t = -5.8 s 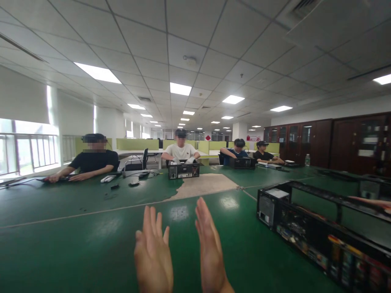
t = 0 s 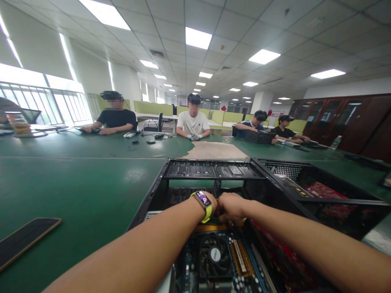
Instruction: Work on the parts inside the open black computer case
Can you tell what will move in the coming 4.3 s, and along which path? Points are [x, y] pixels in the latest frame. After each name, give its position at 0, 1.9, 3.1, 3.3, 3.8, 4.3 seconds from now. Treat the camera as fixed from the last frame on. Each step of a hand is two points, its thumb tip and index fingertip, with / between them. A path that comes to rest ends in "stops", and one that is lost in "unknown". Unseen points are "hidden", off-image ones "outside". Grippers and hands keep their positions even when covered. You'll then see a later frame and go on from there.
black computer case with yellow-labelled power supply: [318, 199] [312, 197] [216, 225] stops
left hand: [206, 221]/[214, 214] [187, 221]/[190, 198] [200, 200]/[203, 196] [198, 196]/[202, 191] [204, 197]/[203, 192] [205, 198]/[203, 193]
right hand: [223, 222]/[221, 218] [271, 178]/[283, 175] [224, 213]/[217, 209] [222, 209]/[214, 204] [209, 218]/[214, 207] [211, 217]/[213, 204]

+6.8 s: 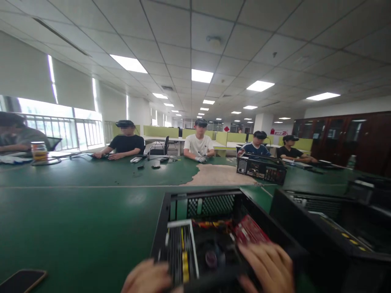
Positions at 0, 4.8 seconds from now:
black computer case with yellow-labelled power supply: [217, 243] [226, 247]
right hand: [239, 261]/[232, 235] [251, 278]/[243, 269]

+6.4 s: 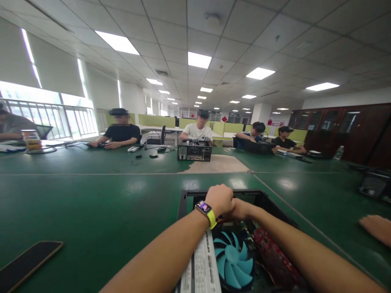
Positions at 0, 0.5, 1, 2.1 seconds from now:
left hand: [233, 196]/[228, 197] [225, 223]/[226, 217] [223, 227]/[226, 223] [226, 231]/[232, 225]
right hand: [225, 220]/[226, 220] [240, 234]/[234, 224] [237, 232]/[233, 227] [246, 237]/[238, 225]

